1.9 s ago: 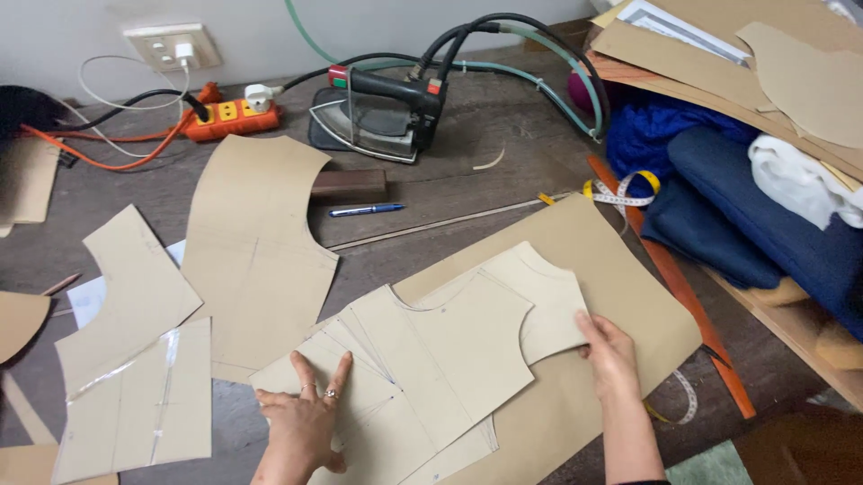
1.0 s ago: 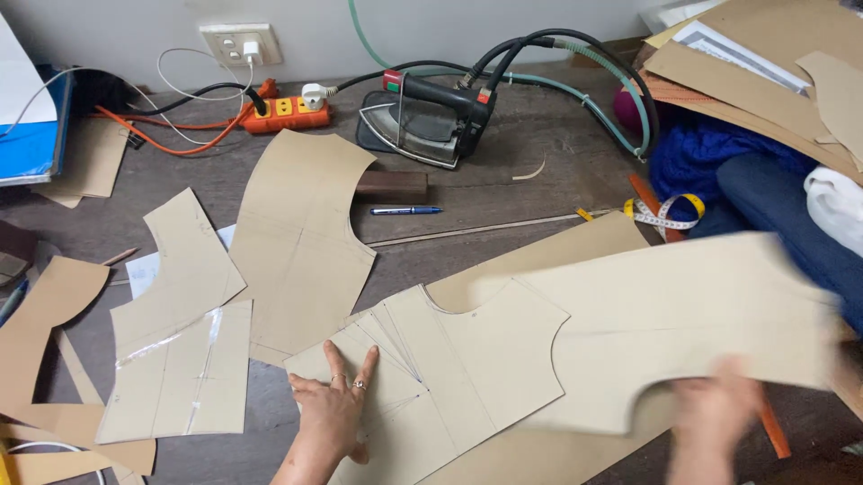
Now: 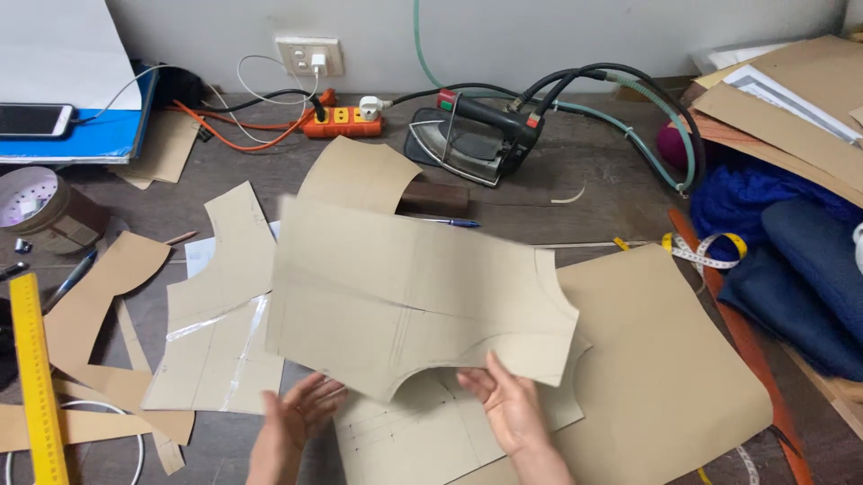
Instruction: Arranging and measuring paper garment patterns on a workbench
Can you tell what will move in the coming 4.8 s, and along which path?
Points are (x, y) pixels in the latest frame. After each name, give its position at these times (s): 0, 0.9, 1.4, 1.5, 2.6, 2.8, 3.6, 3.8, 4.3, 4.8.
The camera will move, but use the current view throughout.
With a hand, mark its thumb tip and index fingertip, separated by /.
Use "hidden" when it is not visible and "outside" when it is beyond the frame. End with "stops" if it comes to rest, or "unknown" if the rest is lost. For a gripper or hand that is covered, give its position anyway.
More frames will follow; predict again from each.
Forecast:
cream back bodice pattern with one long dart: (418, 299) (392, 351) (265, 219) (282, 213) (338, 216) stops
cream front bodice pattern with fanned dart lines: (431, 434) (431, 434) (455, 385) (456, 384) (452, 391) stops
left hand: (265, 394)/(324, 374) (288, 405)/(292, 398) (261, 344)/(239, 361) (273, 330)/(253, 346) (314, 428)/(317, 416) (317, 428)/(320, 416) (329, 433)/(330, 421) stops
right hand: (490, 356)/(484, 367) (512, 372)/(507, 368) (579, 388)/(569, 383) (578, 393)/(568, 387) (584, 399)/(580, 391) (589, 398)/(584, 390) (582, 403)/(578, 391) (578, 402)/(578, 391) (580, 401)/(578, 391) (571, 408)/(573, 390)

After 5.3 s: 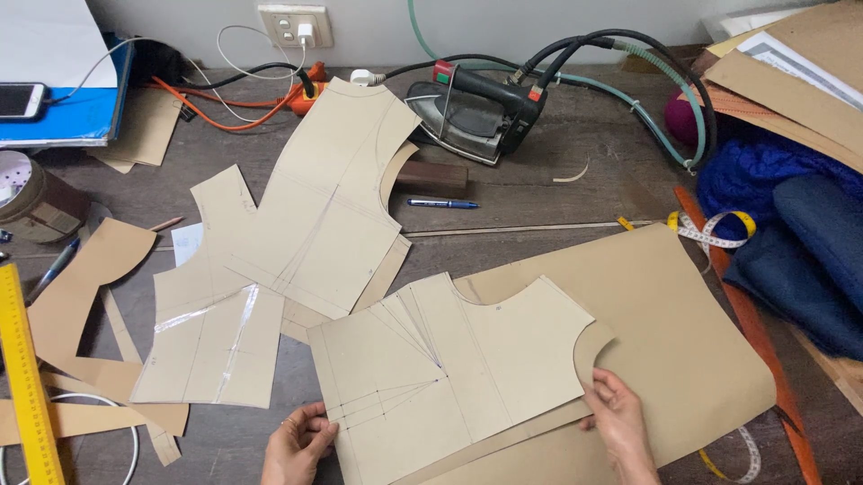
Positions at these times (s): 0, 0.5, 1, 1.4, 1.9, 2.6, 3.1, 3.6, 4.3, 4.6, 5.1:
tan bodice pattern piece: (583, 364) (613, 346) (607, 353) (607, 350) (613, 351) (618, 350) stops
left hand: (333, 424)/(329, 409) (333, 423)/(329, 409) (333, 423)/(329, 408) (333, 422)/(330, 408) (333, 421)/(330, 409) (359, 433)/(356, 400) (354, 430)/(352, 399) stops
right hand: (581, 389)/(591, 370) (682, 364)/(690, 358) (637, 376)/(665, 380) (617, 382)/(632, 395) (627, 383)/(640, 407) stops

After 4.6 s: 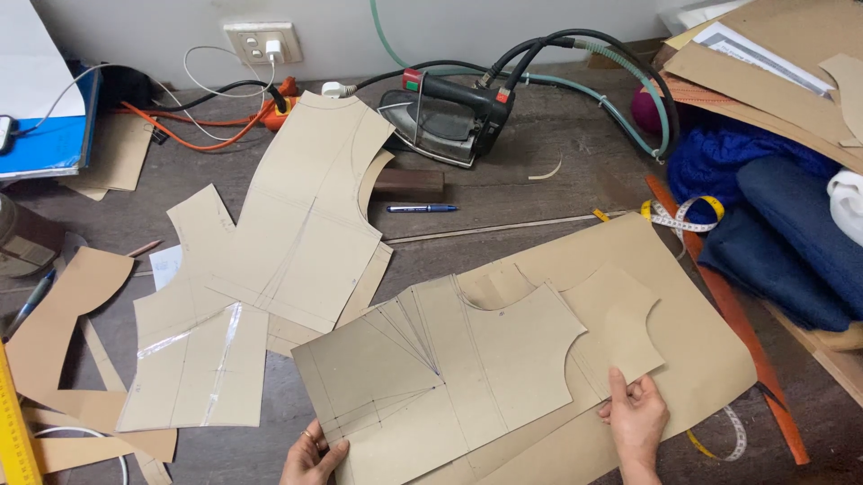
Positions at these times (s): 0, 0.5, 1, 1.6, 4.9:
cream front bodice pattern with fanned dart lines: (441, 379) (441, 378) (442, 379) (452, 388) (493, 357)
tan bodice pattern piece: (603, 339) (603, 339) (603, 338) (601, 321) (560, 301)
yellow and white tape measure: (681, 216) (681, 216) (681, 216) (681, 216) (693, 203)
left hand: (347, 441)/(342, 408) (345, 441)/(342, 407) (346, 440)/(343, 407) (349, 442)/(350, 413) (450, 387)/(446, 353)
right hand: (614, 370)/(618, 395) (613, 370)/(620, 396) (613, 370)/(619, 395) (614, 369)/(619, 394) (633, 227)/(633, 230)

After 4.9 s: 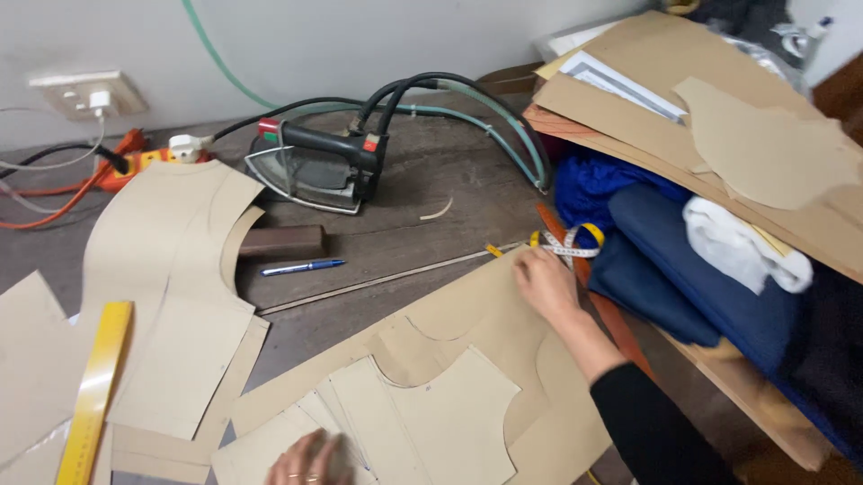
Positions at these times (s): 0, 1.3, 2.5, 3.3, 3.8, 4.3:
cream front bodice pattern with fanned dart lines: (384, 431) (389, 440) (374, 449) stops
yellow and white tape measure: (566, 242) hidden (288, 375) (296, 371) (316, 365) (324, 359)
left hand: (345, 468)/(336, 433) (364, 452)/(346, 419) (257, 456)/(253, 424) (276, 454)/(259, 421) (285, 455)/(260, 420) (293, 459)/(264, 419)
right hand: (518, 267)/(520, 268) (421, 313)/(417, 304) (283, 401)/(294, 408) (284, 400)/(296, 409) (318, 387)/(326, 393) (321, 384)/(330, 387)

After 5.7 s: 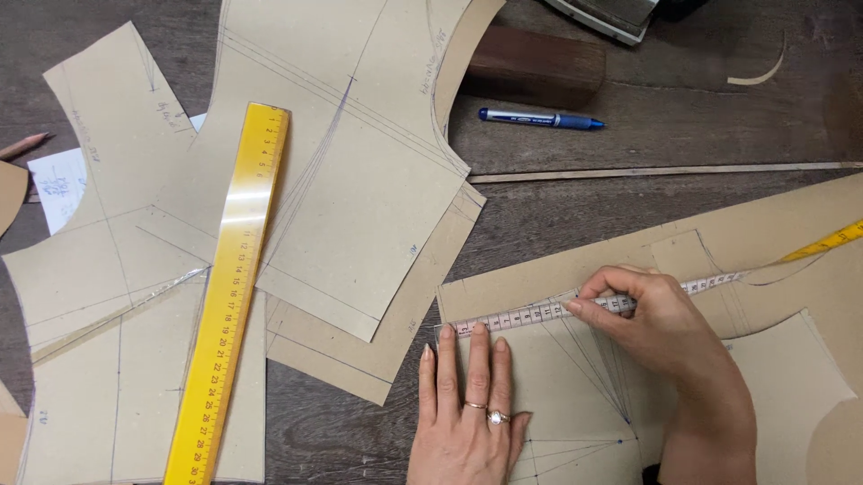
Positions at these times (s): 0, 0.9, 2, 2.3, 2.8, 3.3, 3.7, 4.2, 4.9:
yellow and white tape measure: (688, 287) (698, 286) (701, 286) (700, 284) (670, 280) (647, 272) (626, 274) (621, 271) (610, 268)
left hand: (534, 408)/(504, 344) (549, 401)/(505, 333) (557, 395)/(516, 321) (555, 393)/(518, 319) (518, 384)/(511, 327) (484, 370)/(494, 328) (459, 347)/(469, 313) (432, 344)/(451, 317) (433, 343)/(447, 314)
right hand: (570, 304)/(585, 314) (571, 303)/(582, 310) (566, 298)/(584, 308) (568, 297)/(585, 312) (533, 338)/(530, 311) (524, 317)/(518, 308) (496, 321)/(483, 311) stops

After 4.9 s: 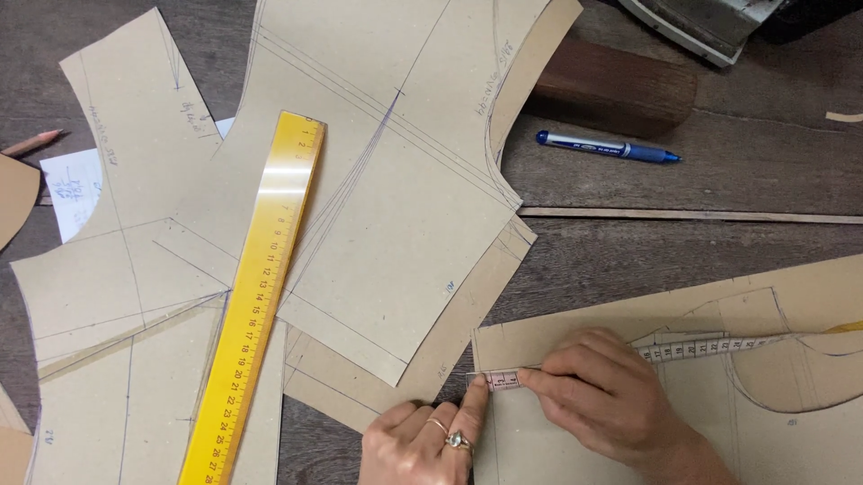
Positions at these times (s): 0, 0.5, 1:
yellow and white tape measure: (681, 349) (682, 351) (700, 360)

